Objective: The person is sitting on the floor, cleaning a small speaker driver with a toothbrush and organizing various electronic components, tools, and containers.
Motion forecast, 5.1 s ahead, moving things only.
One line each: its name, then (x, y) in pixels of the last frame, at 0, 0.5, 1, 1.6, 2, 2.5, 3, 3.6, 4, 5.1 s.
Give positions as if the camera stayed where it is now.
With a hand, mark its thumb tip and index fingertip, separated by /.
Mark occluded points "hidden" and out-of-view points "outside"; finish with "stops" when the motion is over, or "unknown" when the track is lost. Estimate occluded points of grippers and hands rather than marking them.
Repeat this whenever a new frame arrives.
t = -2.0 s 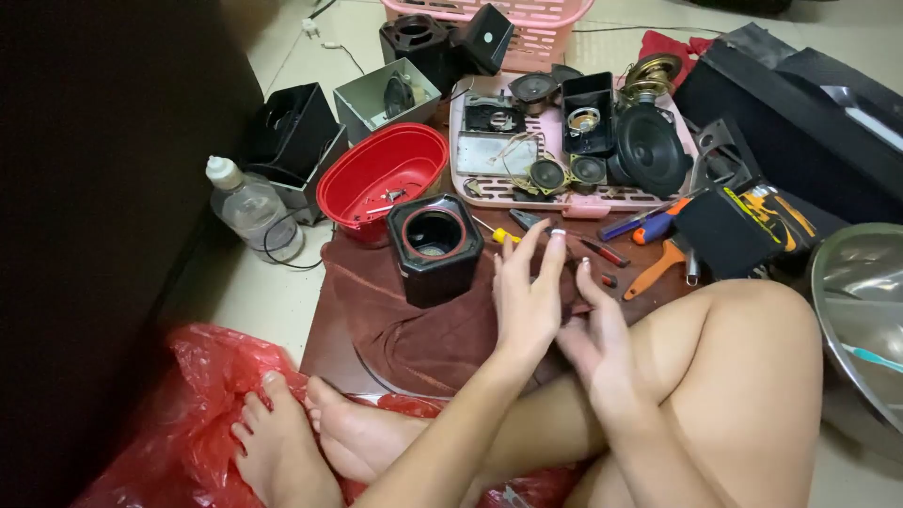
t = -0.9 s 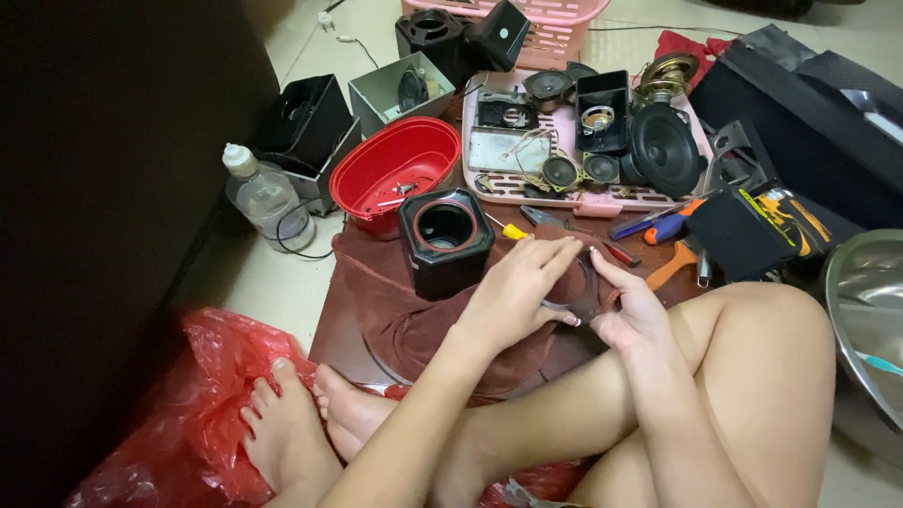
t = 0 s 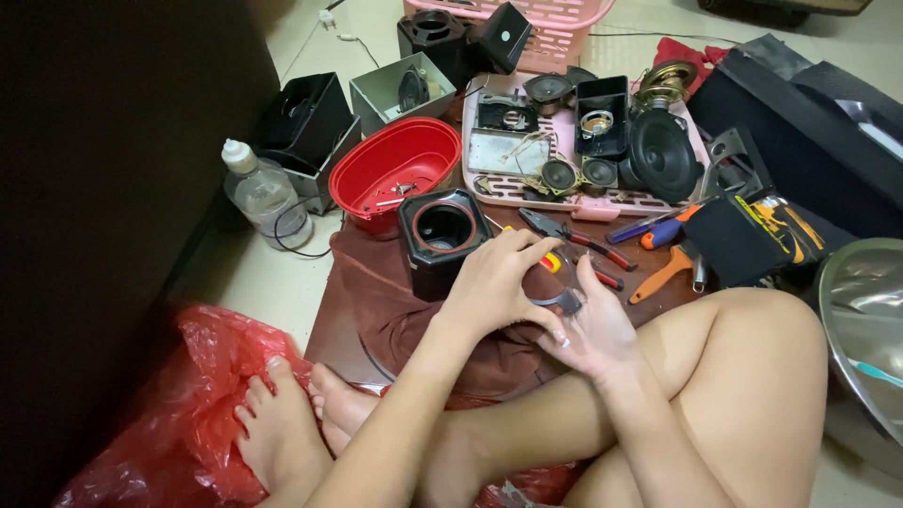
thin silver trim ring with tab: (550, 281) (546, 282) (547, 287) (550, 289) (537, 280) (555, 281) (553, 269) (562, 283) (565, 289) (568, 290)
left hand: (562, 341)/(558, 244) (562, 356)/(562, 259) (547, 357)/(551, 247) (547, 362)/(555, 260) (525, 349)/(541, 248) (557, 343)/(557, 247) (564, 331)/(546, 237) (553, 341)/(564, 247) (568, 350)/(570, 254) (566, 338)/(571, 245)
right hand: (598, 247)/(531, 265) (544, 295)/(559, 318) (542, 297)/(541, 301) (530, 306)/(538, 317) (541, 297)/(542, 289) (616, 244)/(576, 263) (578, 249)/(558, 253) (568, 287)/(552, 284) (595, 267)/(559, 271) (577, 266)/(573, 271)

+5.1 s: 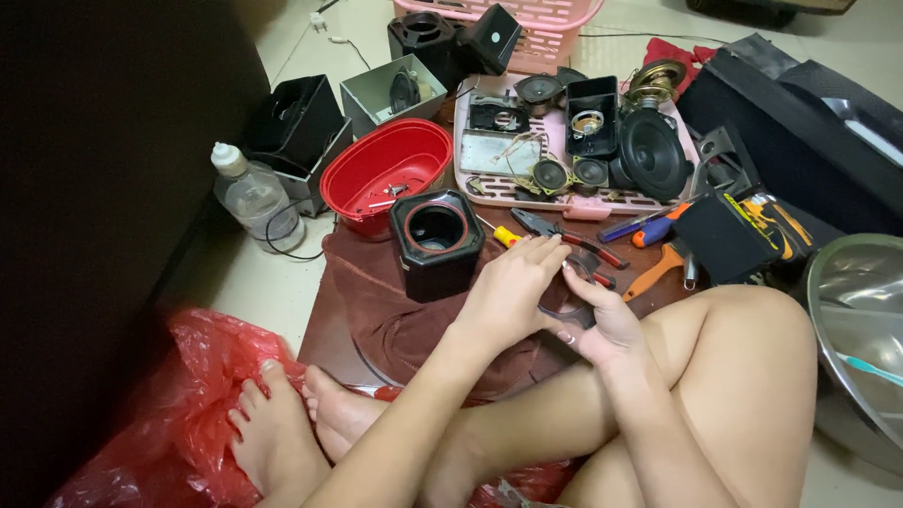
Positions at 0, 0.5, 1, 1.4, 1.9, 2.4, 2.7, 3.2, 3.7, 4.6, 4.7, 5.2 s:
thin silver trim ring with tab: (562, 292) (562, 286) (555, 271) (524, 209) (487, 233) (417, 218) (417, 228) (410, 227) (410, 229) (426, 222) (428, 221) (436, 218)
brown cleaning cloth: (444, 319) (444, 319) (444, 319) (472, 317) (459, 321) stops
left hand: (560, 339)/(564, 247) (562, 335)/(558, 244) (576, 323)/(541, 242) (562, 261)/(514, 191) (470, 265)/(476, 219) (417, 287)/(352, 170) (389, 303)/(363, 236) (429, 313)/(384, 219) (429, 302)/(393, 221) (425, 299)/(393, 228) (420, 309)/(384, 225) (445, 258)/(432, 233)
right hand: (570, 268)/(566, 273) (574, 257)/(571, 269) (598, 246)/(579, 253) (610, 242)/(604, 266) (479, 286)/(454, 183) (431, 257)/(400, 177) (431, 267)/(404, 202) (423, 271)/(394, 206) (418, 287)/(390, 213) (330, 224)/(340, 178) (346, 185)/(346, 148) (568, 246)/(563, 241)

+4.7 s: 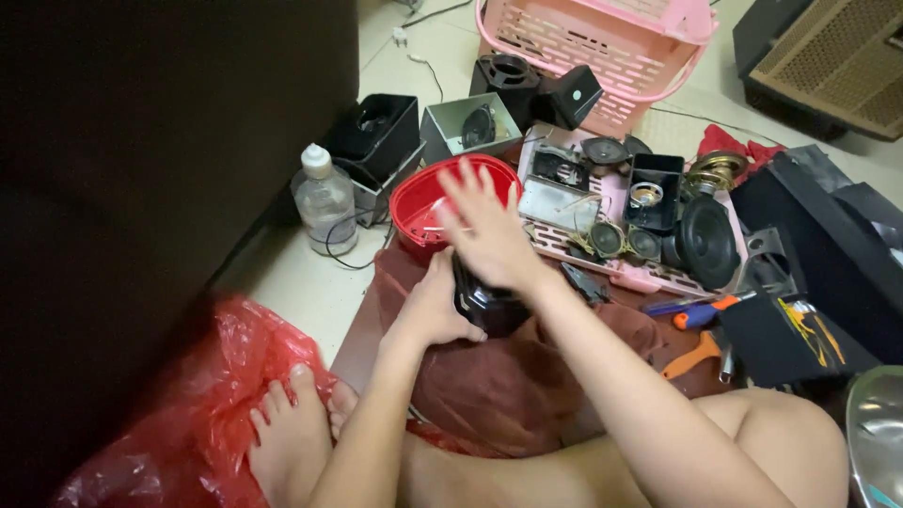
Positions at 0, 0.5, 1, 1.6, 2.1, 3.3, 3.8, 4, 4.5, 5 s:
thin silver trim ring with tab: (511, 260) (518, 258) (522, 268) (521, 264) (516, 272) (510, 272) (510, 269) (520, 264) (512, 266) (524, 290)
black speaker housing with red-rimmed opening: (491, 291) (511, 281) (517, 290) (517, 284) (516, 293) (510, 291) (506, 280) (513, 274) (507, 291) (522, 306)
yellow and red screwdriver: (560, 287) (560, 287) (560, 287) (572, 275) (620, 193) (651, 211) (709, 341) (706, 337) (690, 332) (665, 326)
left hand: (480, 342)/(455, 251) (519, 299)/(510, 272) (524, 296)/(514, 292) (544, 311)/(513, 227) (528, 284)/(509, 242) (521, 283)/(499, 236) (558, 297)/(461, 248) (574, 307)/(463, 244) (524, 324)/(482, 247) (536, 357)/(507, 255)
right hand: (441, 210)/(442, 173) (624, 308)/(621, 301) (612, 293)/(612, 285) (559, 286)/(580, 284) (614, 188)/(620, 174) (639, 205)/(658, 193) (708, 324)/(710, 325) (699, 316)/(700, 318) (685, 309)/(677, 317) (630, 318)/(646, 306)

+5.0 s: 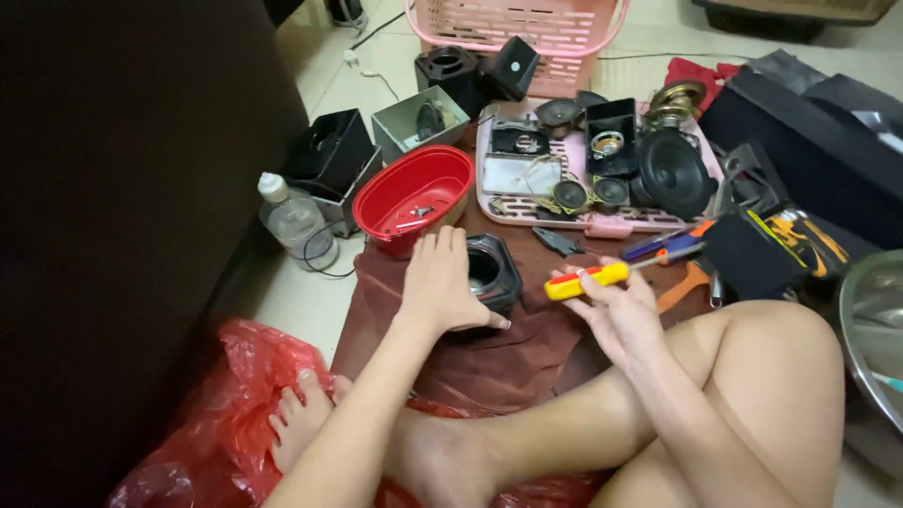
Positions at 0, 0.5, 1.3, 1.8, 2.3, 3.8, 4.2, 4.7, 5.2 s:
yellow and red screwdriver: (615, 272) (558, 237) (525, 189) (516, 160) (600, 194) (615, 261) (612, 155) (540, 172) (508, 174)
right hand: (585, 272)/(602, 257) (519, 264)/(554, 216) (494, 222)/(521, 178) (492, 189)/(514, 152) (559, 208)/(596, 179) (588, 267)/(606, 247) (568, 156)/(613, 124) (503, 195)/(537, 154) (488, 198)/(510, 158)

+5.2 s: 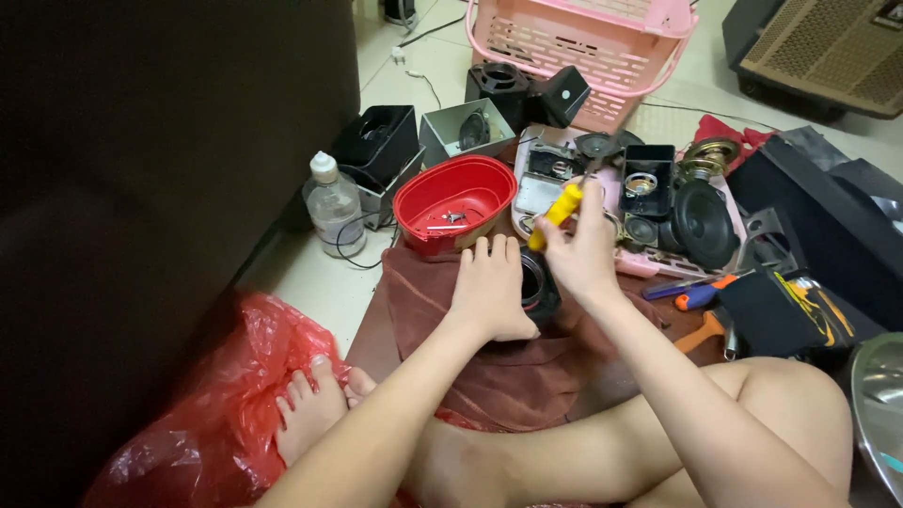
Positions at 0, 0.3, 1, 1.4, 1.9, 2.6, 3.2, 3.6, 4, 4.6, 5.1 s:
thin silver trim ring with tab: (522, 279) (521, 280) (522, 279) (524, 279) (522, 278) (505, 274) stops
black speaker housing with red-rimmed opening: (525, 291) (525, 290) (524, 292) (525, 292) (523, 290) (504, 282) stops
yellow and red screwdriver: (571, 196) (574, 189) (576, 194) (595, 216) (589, 238) (547, 182) (514, 177) (485, 175) (504, 179) (568, 169) (519, 191)
left hand: (529, 330)/(507, 244) (528, 329)/(508, 245) (527, 329)/(507, 244) (524, 325)/(508, 246) (524, 329)/(506, 246) (536, 327)/(478, 249) (527, 325)/(483, 253) (531, 326)/(479, 251) (532, 323)/(486, 255) (532, 325)/(480, 250) (531, 326)/(480, 250)
right hand: (543, 216)/(572, 182) (546, 208)/(580, 175) (543, 215)/(582, 179) (552, 232)/(596, 201) (550, 263)/(589, 226) (523, 205)/(548, 169) (485, 207)/(515, 163) (462, 205)/(485, 163) (486, 207)/(507, 161) (533, 193)/(564, 151) (494, 217)/(519, 174)

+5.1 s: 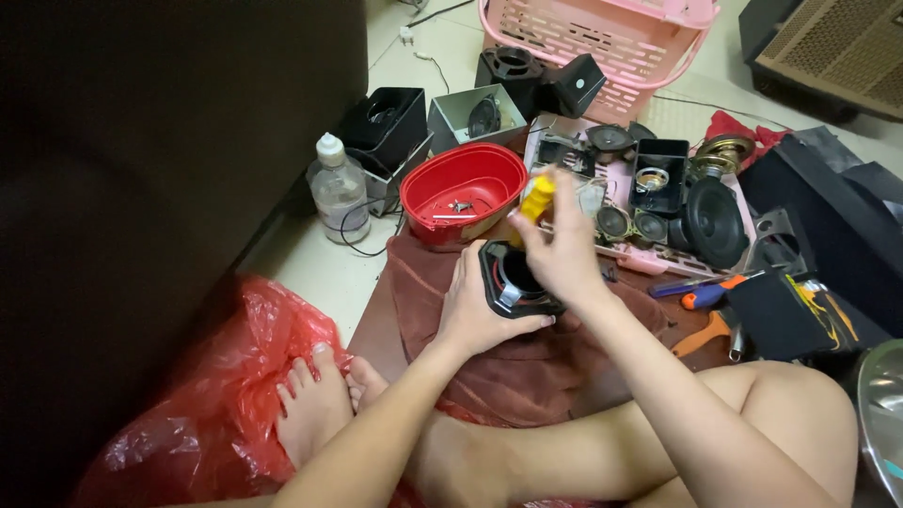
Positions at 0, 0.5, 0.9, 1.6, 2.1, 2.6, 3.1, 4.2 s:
yellow and red screwdriver: (543, 188) (546, 187) (560, 209) (611, 245) (599, 318) (594, 324) (584, 337) (584, 337)
right hand: (514, 213)/(543, 169) (511, 214)/(535, 165) (513, 230)/(546, 184) (553, 261)/(597, 216) (579, 348)/(598, 313) (482, 275)/(519, 229) (478, 278)/(522, 240) (475, 213)/(505, 189)

